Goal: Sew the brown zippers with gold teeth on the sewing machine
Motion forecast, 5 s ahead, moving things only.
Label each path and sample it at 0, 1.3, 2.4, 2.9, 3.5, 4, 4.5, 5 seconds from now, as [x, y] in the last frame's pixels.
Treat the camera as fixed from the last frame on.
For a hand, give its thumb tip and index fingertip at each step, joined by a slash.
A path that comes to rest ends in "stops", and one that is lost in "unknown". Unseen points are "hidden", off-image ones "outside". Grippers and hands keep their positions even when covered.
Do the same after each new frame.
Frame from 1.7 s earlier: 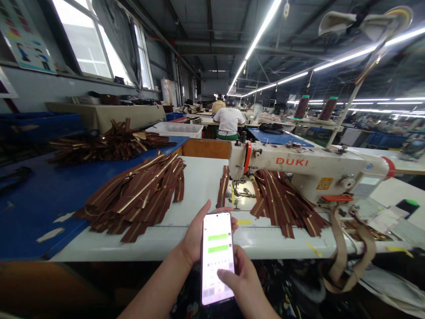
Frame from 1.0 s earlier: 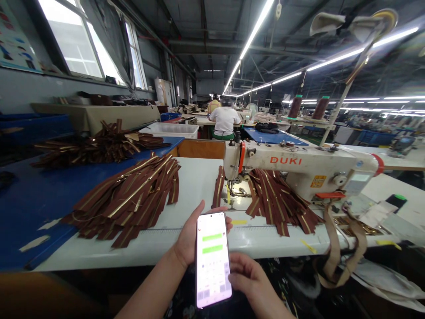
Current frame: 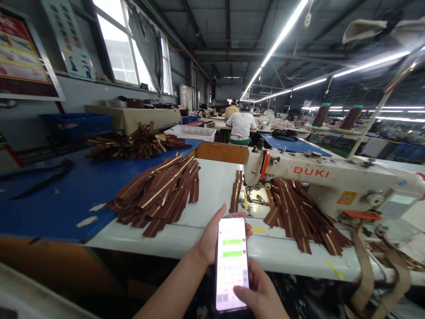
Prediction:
right hand: [234, 289]/[230, 264] [232, 296]/[230, 264] [233, 278]/[235, 252] [239, 279]/[237, 256] [237, 289]/[236, 256] [237, 290]/[235, 259] [242, 279]/[238, 260] [230, 287]/[232, 257]

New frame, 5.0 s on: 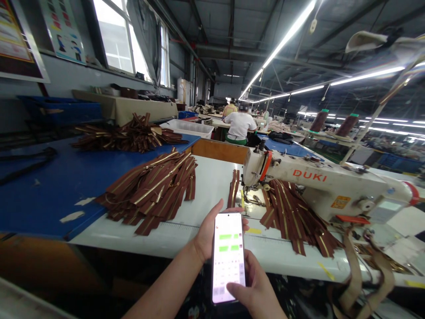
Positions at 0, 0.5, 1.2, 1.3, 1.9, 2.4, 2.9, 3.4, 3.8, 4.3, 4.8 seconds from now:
smartphone with lit screen: [228, 256] [229, 258] [229, 258] [229, 258] [228, 258] [228, 259] [227, 260] [227, 260] [229, 260] [241, 262] [245, 265]
left hand: [226, 201]/[242, 211] [226, 201]/[242, 211] [226, 203]/[242, 211] [226, 202]/[242, 211] [226, 202]/[243, 212] [225, 203]/[243, 213] [225, 202]/[242, 214] [226, 203]/[242, 212] [226, 203]/[243, 213] [241, 206]/[257, 214] [246, 207]/[263, 217]
right hand: [227, 288]/[229, 258] [230, 287]/[229, 256] [242, 281]/[237, 263] [241, 279]/[236, 261] [233, 295]/[230, 262] [227, 279]/[228, 260] [222, 281]/[226, 261] [234, 282]/[230, 261] [232, 286]/[229, 261] [232, 276]/[238, 250] [237, 281]/[240, 250]

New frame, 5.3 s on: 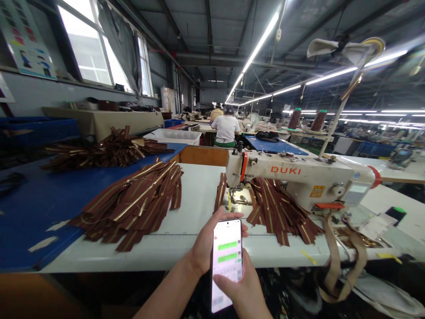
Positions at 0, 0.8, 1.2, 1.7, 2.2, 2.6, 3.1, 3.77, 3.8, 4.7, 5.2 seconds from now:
left hand: [225, 210]/[242, 216] [217, 205]/[234, 213] [216, 205]/[233, 213] [217, 205]/[235, 214] [218, 206]/[235, 214] [223, 210]/[238, 214] stops
right hand: [218, 279]/[225, 253] [228, 294]/[227, 266] [229, 285]/[227, 264] [224, 291]/[224, 263] [221, 289]/[222, 261] [217, 279]/[222, 254] [219, 284]/[222, 255] [221, 278]/[222, 255] [222, 278]/[222, 254] [224, 292]/[222, 260] [222, 293]/[221, 259]

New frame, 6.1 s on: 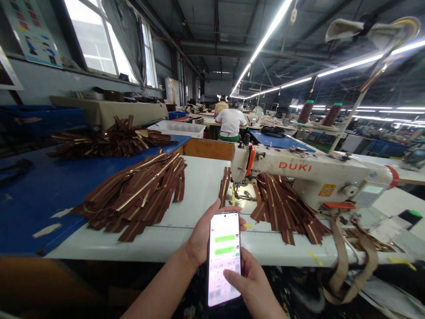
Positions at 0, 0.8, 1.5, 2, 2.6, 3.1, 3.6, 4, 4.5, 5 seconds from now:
left hand: [222, 200]/[240, 210] [223, 201]/[241, 211] [227, 203]/[244, 210] [233, 204]/[249, 212] [234, 205]/[250, 212] [232, 205]/[249, 213] [232, 204]/[248, 212] [229, 203]/[246, 211] [230, 205]/[246, 211] [223, 200]/[239, 208]
right hand: [223, 273]/[222, 255] [227, 295]/[223, 258] [221, 279]/[225, 249] [222, 273]/[230, 246] [222, 274]/[229, 249] [227, 291]/[227, 254] [222, 289]/[228, 251] [238, 270]/[234, 255] [243, 257]/[238, 257] [237, 298]/[230, 264]

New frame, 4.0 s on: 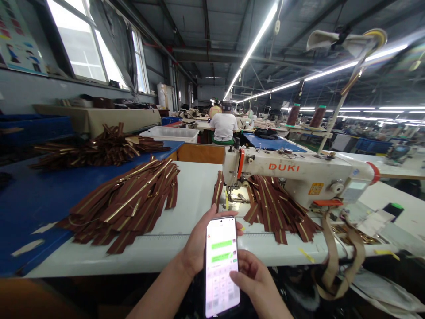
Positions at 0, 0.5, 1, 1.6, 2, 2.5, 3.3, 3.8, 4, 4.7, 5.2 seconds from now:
smartphone with lit screen: [222, 266] [223, 265] [217, 262] [214, 258] [216, 259] [219, 263] [220, 263] [221, 263] [223, 265] stops
left hand: [220, 207]/[237, 214] [221, 209]/[237, 215] [214, 204]/[231, 211] [211, 202]/[227, 210] [213, 203]/[230, 210] [218, 204]/[234, 212] [218, 204]/[234, 212] [219, 205]/[235, 213] [222, 207]/[237, 213] [225, 210]/[240, 215] [226, 209]/[241, 216]
right hand: [230, 274]/[227, 259] [235, 260]/[230, 261] [229, 302]/[223, 269] [220, 284]/[219, 268] [217, 289]/[217, 265] [215, 284]/[216, 260] [227, 283]/[225, 269] [224, 289]/[223, 266] [218, 288]/[220, 259] [213, 280]/[221, 254] [217, 283]/[221, 256]

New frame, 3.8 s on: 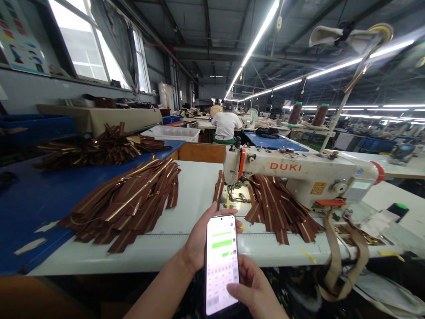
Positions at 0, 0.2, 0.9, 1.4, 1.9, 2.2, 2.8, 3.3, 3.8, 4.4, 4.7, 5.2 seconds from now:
left hand: [220, 204]/[236, 212] [223, 207]/[238, 213] [226, 209]/[241, 215] [227, 208]/[242, 216] [225, 208]/[241, 215] [223, 208]/[239, 215] [223, 208]/[239, 214] [224, 208]/[240, 214] stops
right hand: [225, 290]/[224, 266] [219, 289]/[221, 259] [214, 280]/[222, 254] [218, 283]/[222, 256] [221, 294]/[222, 259] [228, 303]/[224, 265] [231, 302]/[228, 267] [217, 295]/[220, 259] [225, 284]/[226, 263] [220, 288]/[223, 257] [217, 281]/[224, 255] [221, 288]/[224, 258]

